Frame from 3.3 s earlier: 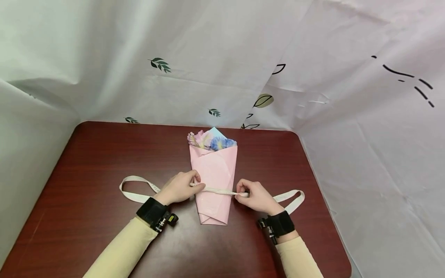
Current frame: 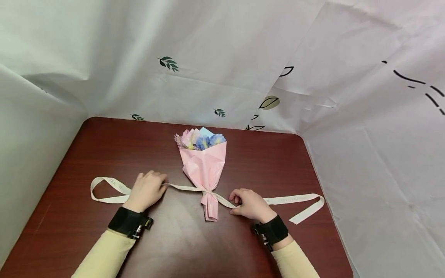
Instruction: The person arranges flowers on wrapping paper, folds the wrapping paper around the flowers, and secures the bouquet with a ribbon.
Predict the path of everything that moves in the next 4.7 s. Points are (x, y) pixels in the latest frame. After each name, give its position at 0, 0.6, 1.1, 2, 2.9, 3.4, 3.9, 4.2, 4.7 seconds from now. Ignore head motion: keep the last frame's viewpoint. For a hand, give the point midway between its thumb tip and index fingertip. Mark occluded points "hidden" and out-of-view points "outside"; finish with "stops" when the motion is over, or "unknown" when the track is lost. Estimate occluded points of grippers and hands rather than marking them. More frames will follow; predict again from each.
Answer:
cream ribbon: (209, 192) (201, 193) stops
left hand: (164, 187) (173, 162) (187, 169) (187, 173) (187, 171) (187, 175) (186, 172) (183, 171) (188, 177)
right hand: (231, 209) (241, 207) (243, 207) (241, 208) (240, 210) (240, 211) (238, 204) (243, 196) (257, 190)

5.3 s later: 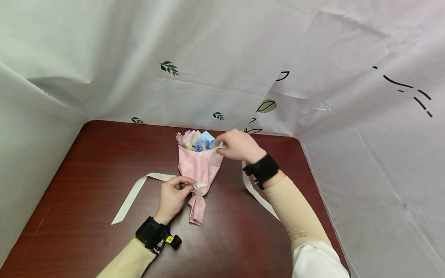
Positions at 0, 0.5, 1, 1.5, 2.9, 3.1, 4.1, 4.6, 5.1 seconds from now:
cream ribbon: (199, 190) (196, 187) (198, 186) (196, 185) (194, 179) (193, 179) (194, 180) (190, 180) (190, 180)
left hand: (194, 185) (191, 183) (193, 182) (183, 175) (174, 170) (173, 167) (128, 162) (183, 183) (190, 172)
right hand: (216, 151) (163, 152) (194, 185) (196, 179) (198, 176) (199, 175) (199, 170) (191, 163) (195, 187)

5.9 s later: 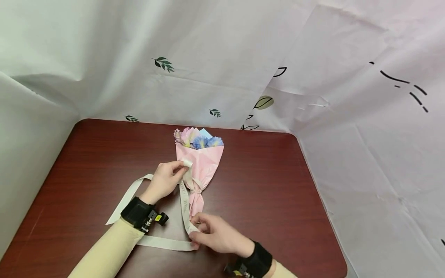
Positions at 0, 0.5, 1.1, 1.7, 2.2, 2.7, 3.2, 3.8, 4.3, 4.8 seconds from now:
left hand: (188, 169) (188, 167) (188, 167) (188, 172) (186, 174) (189, 175) (192, 181) (194, 186) stops
right hand: (190, 239) (240, 226) (266, 187) (204, 191) (199, 190) (196, 185) (201, 182) (201, 185) (202, 186) (192, 187)

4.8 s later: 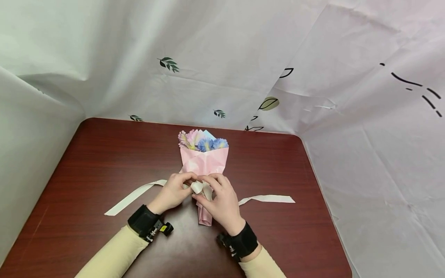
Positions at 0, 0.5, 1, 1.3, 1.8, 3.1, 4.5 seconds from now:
left hand: (198, 187) (200, 187) (195, 181) (200, 176) (200, 182) (191, 174) (170, 183)
right hand: (196, 188) (195, 187) (204, 188) (208, 188) (210, 188) (225, 184) (241, 187)

